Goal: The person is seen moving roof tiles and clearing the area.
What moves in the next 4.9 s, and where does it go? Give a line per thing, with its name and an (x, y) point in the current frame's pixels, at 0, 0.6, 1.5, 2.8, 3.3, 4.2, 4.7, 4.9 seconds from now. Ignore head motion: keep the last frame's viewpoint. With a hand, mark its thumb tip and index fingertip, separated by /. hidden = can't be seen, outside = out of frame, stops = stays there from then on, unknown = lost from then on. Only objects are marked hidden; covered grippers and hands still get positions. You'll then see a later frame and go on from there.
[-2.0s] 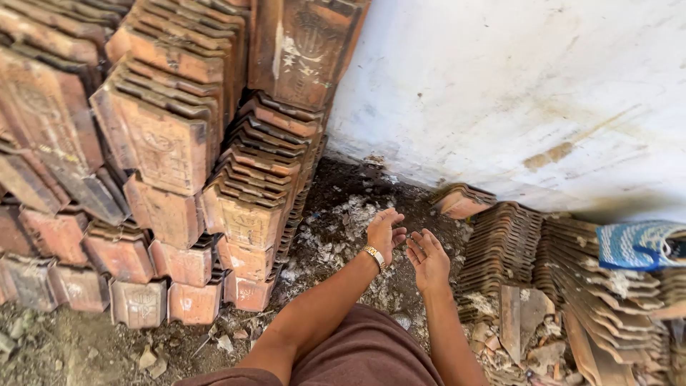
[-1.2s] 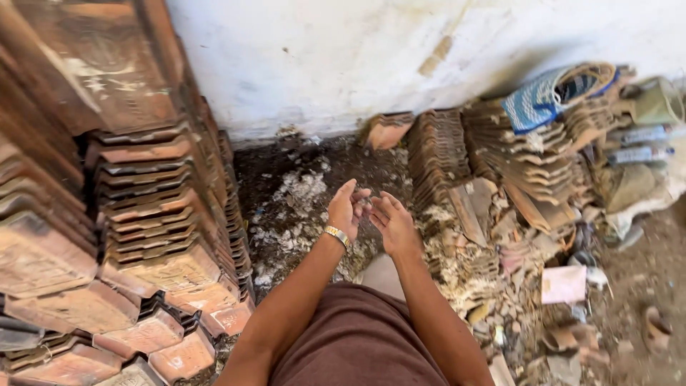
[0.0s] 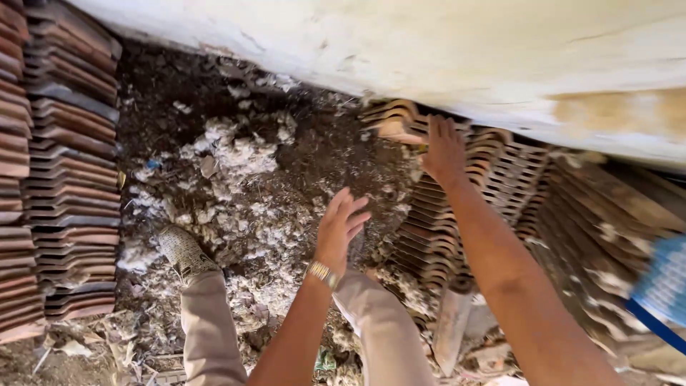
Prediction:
bunch of orange clay roof tiles: (405, 123) (379, 155) hidden hidden hidden hidden hidden hidden
left hand: (348, 198)/(349, 189) (284, 243)/(285, 234) unknown
right hand: (424, 156)/(432, 116) (391, 174)/(397, 149) unknown

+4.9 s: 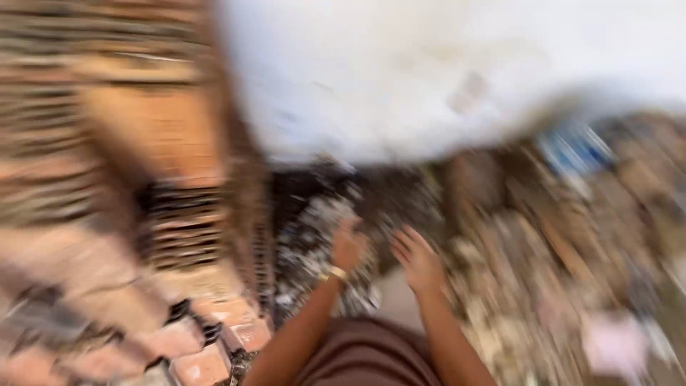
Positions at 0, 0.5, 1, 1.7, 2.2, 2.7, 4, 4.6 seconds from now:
left hand: (362, 235)/(358, 219) (423, 245)/(421, 227) (486, 299)/(488, 284) (438, 303)/(444, 284) (429, 330)/(435, 308) (451, 351)/(460, 329) (417, 320)/(417, 303) (368, 284)/(364, 274)
right hand: (411, 237)/(407, 228) (461, 264)/(459, 254) (518, 315)/(514, 304) (471, 318)/(469, 307) (456, 348)/(455, 334) (492, 364)/(491, 351) (434, 350)/(432, 336) (390, 312)/(387, 300)

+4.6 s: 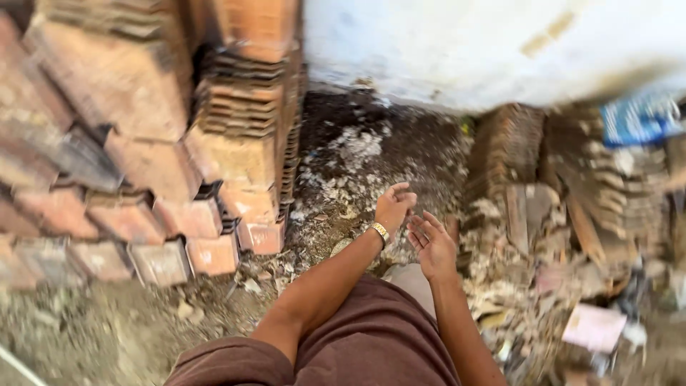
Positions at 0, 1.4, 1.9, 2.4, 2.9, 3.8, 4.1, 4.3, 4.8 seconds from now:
left hand: (410, 195)/(407, 187) (432, 175)/(427, 157) (419, 123)/(411, 112) (438, 76)/(429, 67) (461, 58)/(453, 50) (459, 39)/(448, 28) (445, 59)/(434, 47) (436, 72)/(423, 62) (374, 116)/(365, 108)
right hand: (427, 223)/(425, 213) (451, 170)/(446, 161) (447, 122)/(440, 117) (467, 75)/(458, 73) (485, 65)/(476, 64) (471, 41)/(463, 39) (438, 53)/(429, 53) (442, 70)/(434, 71) (403, 91)/(397, 88)

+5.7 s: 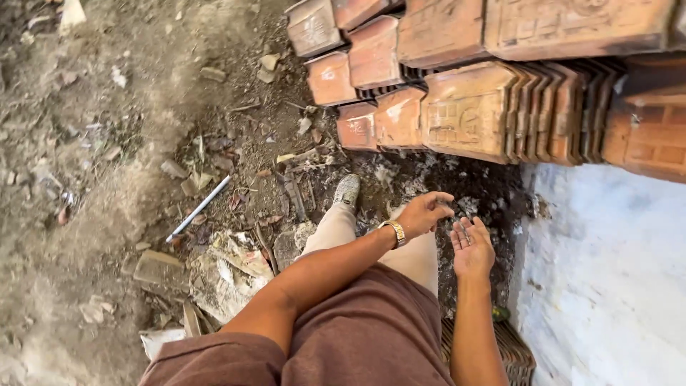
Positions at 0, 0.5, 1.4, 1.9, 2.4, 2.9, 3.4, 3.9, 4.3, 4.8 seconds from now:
left hand: (449, 211)/(453, 200) (470, 241)/(471, 227) (443, 209)/(447, 198) (452, 241)/(456, 229) (465, 260)/(469, 248) (469, 202)/(474, 191) (471, 204)/(487, 192) (492, 212)/(498, 202) (487, 299)/(507, 288) (493, 303)/(510, 293)
right hand: (472, 228)/(474, 218) (498, 251)/(498, 240) (462, 237)/(465, 228) (471, 253)/(473, 241) (463, 285)/(466, 275) (475, 254)/(482, 247) (476, 254)/(483, 247) (480, 271)/(486, 263) (496, 341)/(499, 332) (506, 334)/(513, 323)

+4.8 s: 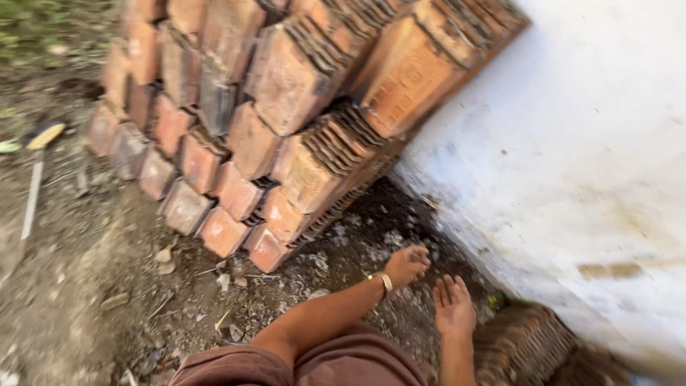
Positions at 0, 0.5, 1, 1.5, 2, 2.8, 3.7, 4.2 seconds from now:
left hand: (424, 272)/(428, 255) (414, 239)/(414, 233) (414, 243)/(415, 243) (468, 272)/(466, 275) (531, 349)/(525, 349) (541, 320)/(536, 321) (636, 358)/(614, 351) outside
right hand: (457, 287)/(458, 277) (449, 280)/(452, 272) (443, 305)/(446, 299) (487, 342)/(487, 337) outside/(524, 381) outside outside outside

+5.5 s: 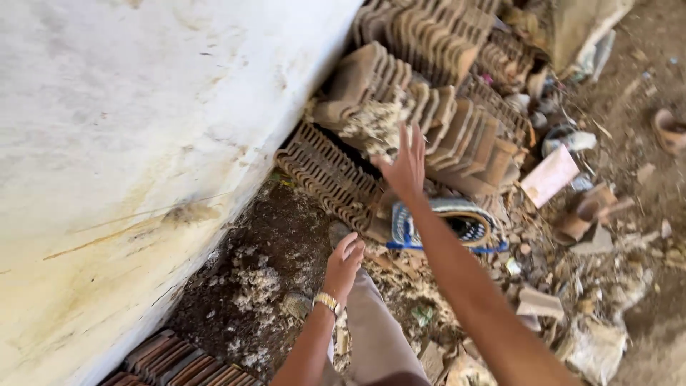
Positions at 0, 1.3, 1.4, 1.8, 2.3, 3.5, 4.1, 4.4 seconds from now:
dusty brown clay roof tile: (349, 80) (349, 80) (349, 80) (343, 76) (347, 82) (341, 173) (333, 173) (340, 170)
dark brown clay roof tile: hidden (362, 73) (361, 73) (342, 83) (342, 87) (325, 181) (338, 206) (343, 212)
left hand: (362, 244)/(355, 234) (312, 231)/(308, 228) (304, 231)/(302, 229) (298, 248)/(295, 247) (300, 254)/(299, 255) (305, 192)/(290, 192) (336, 232)/(314, 227) (323, 221)/(307, 224)
right hand: (373, 157)/(402, 121) (340, 79)/(361, 73) (344, 73)/(376, 68) (350, 56)/(358, 65) (353, 66)/(367, 71) (319, 178)/(347, 140) (325, 172)/(319, 166) (348, 175)/(345, 168)

